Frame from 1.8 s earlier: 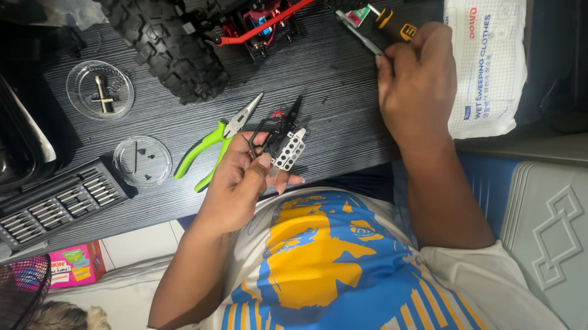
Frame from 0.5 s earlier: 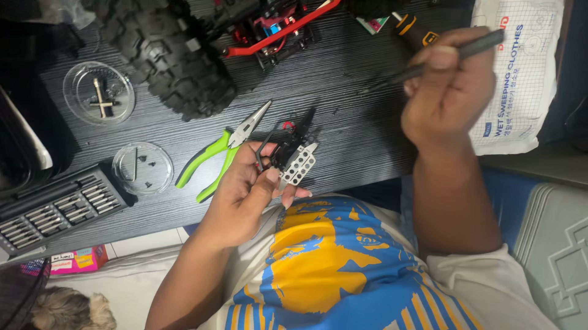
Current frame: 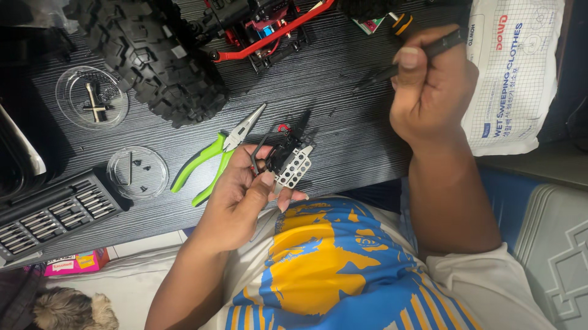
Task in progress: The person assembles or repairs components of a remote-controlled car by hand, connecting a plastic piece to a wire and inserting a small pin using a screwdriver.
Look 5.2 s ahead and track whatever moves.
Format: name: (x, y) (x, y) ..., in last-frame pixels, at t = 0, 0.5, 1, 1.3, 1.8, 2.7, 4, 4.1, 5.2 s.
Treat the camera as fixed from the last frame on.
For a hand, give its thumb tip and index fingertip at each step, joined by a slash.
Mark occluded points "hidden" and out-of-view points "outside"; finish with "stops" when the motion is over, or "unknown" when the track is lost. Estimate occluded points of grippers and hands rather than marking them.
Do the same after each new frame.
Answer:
gray precision screwdriver: (415, 58) (420, 58) (421, 102) (386, 118) (374, 115) (367, 122) (366, 128) (365, 127) (397, 135)
left hand: (269, 177)/(272, 151) (268, 175)/(275, 153) (268, 175)/(273, 157) (270, 177)/(278, 158) stops
right hand: (406, 47)/(407, 58) (412, 48)/(411, 59) (439, 96)/(420, 94) (395, 114)/(389, 106) (376, 111)/(372, 107) (362, 122)/(365, 110) (360, 128)/(369, 112) (359, 127)/(369, 113) (372, 130)/(373, 119)

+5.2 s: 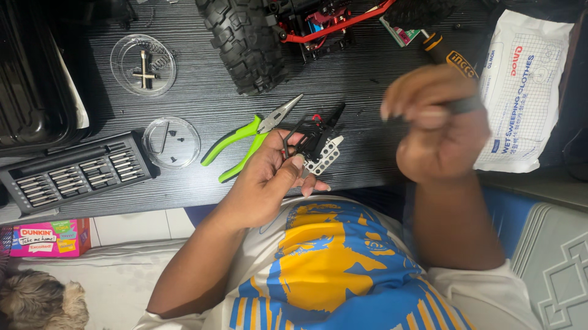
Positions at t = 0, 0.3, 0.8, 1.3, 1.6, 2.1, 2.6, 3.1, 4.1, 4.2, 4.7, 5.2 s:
gray precision screwdriver: (432, 111) (349, 132) (339, 135) (348, 129) (347, 131) (348, 130) (349, 131) (347, 134) (342, 123) (339, 121) (339, 123) (339, 131)
black plastic RC bumper: (316, 135) (313, 138) (310, 143) (308, 139) (307, 138) (307, 138) (306, 139) (305, 138) (303, 134) (303, 134) (303, 136) (298, 137)
left hand: (298, 159)/(309, 144) (300, 158)/(309, 143) (301, 158)/(310, 144) (300, 156)/(311, 143) (300, 155)/(311, 142) (299, 155)/(311, 140) (299, 154)/(311, 139) (298, 155)/(311, 138) (297, 155)/(308, 141) (297, 154)/(306, 141) (296, 158)/(307, 141) (306, 145)/(309, 148)
right hand: (412, 105)/(410, 99) (354, 143)/(327, 117) (349, 145)/(320, 126) (350, 140)/(328, 122) (346, 136)/(328, 121) (348, 130)/(329, 119) (349, 130)/(327, 120) (340, 137)/(326, 124) (326, 145)/(314, 116) (326, 144)/(315, 117) (327, 145)/(320, 121) (329, 149)/(320, 124)

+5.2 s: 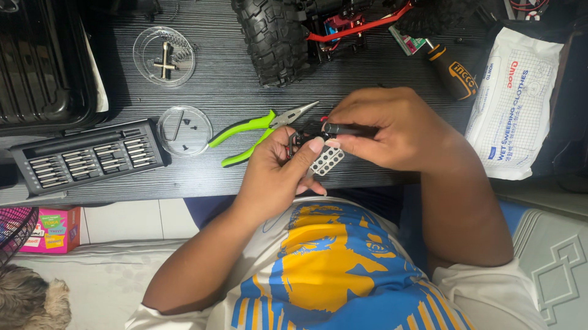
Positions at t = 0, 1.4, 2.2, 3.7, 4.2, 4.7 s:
gray precision screwdriver: (349, 129) (375, 114) (391, 99) (373, 123) (359, 129) (353, 130)
black plastic RC bumper: (309, 135) (328, 128) (336, 122) (326, 135) (331, 128) (332, 133)
silver perforated metal plate: (327, 160) (366, 150) stops
left hand: (317, 142)/(318, 147) (334, 141)/(342, 140) (319, 132)/(315, 142) (314, 134)/(302, 138) (324, 138)/(331, 114) (336, 147)/(331, 129)
right hand: (339, 145)/(332, 122) (356, 124)/(351, 112) (373, 111)/(376, 98) (364, 131)/(354, 118) (362, 132)/(348, 122) (356, 134)/(342, 122)

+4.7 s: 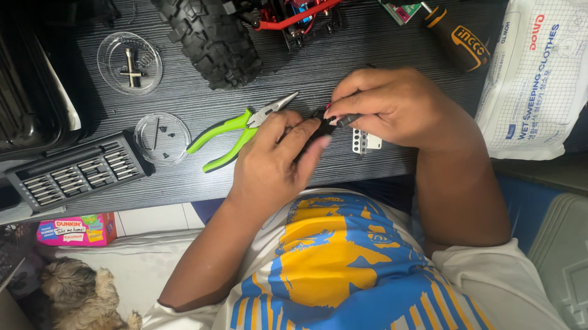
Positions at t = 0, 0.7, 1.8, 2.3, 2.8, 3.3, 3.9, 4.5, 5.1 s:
gray precision screwdriver: (346, 120) (348, 121) (357, 113) (411, 145) (396, 145) (365, 136) (369, 142) (366, 143) (371, 140)
black plastic RC bumper: (321, 126) (317, 131) (328, 123) (333, 114) (331, 115) (328, 114) (328, 114) (328, 111) (325, 108)
silver perforated metal plate: (366, 141) (366, 141) (366, 141) (366, 141) (362, 140) (353, 143) (341, 136) stops
left hand: (326, 143)/(317, 124) (331, 140)/(317, 119) (329, 139)/(319, 131) (328, 133)/(319, 125) (327, 136)/(317, 129) (326, 135)/(315, 128) (324, 135)/(314, 130) stops
right hand: (352, 123)/(332, 112) (354, 121)/(335, 112) (365, 120)/(338, 102) (388, 158)/(388, 110) (386, 152)/(380, 132) (373, 142)/(355, 130) (340, 158)/(356, 112) stops

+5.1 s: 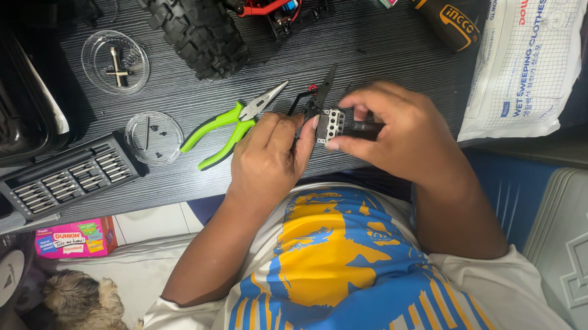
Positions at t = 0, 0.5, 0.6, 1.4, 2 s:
gray precision screwdriver: (362, 129) (363, 129) (361, 129) (352, 123) (354, 112)
right hand: (333, 147)/(343, 104) (335, 151)/(330, 101) (335, 151)/(329, 101) (328, 149)/(331, 107) (330, 126)/(328, 101)

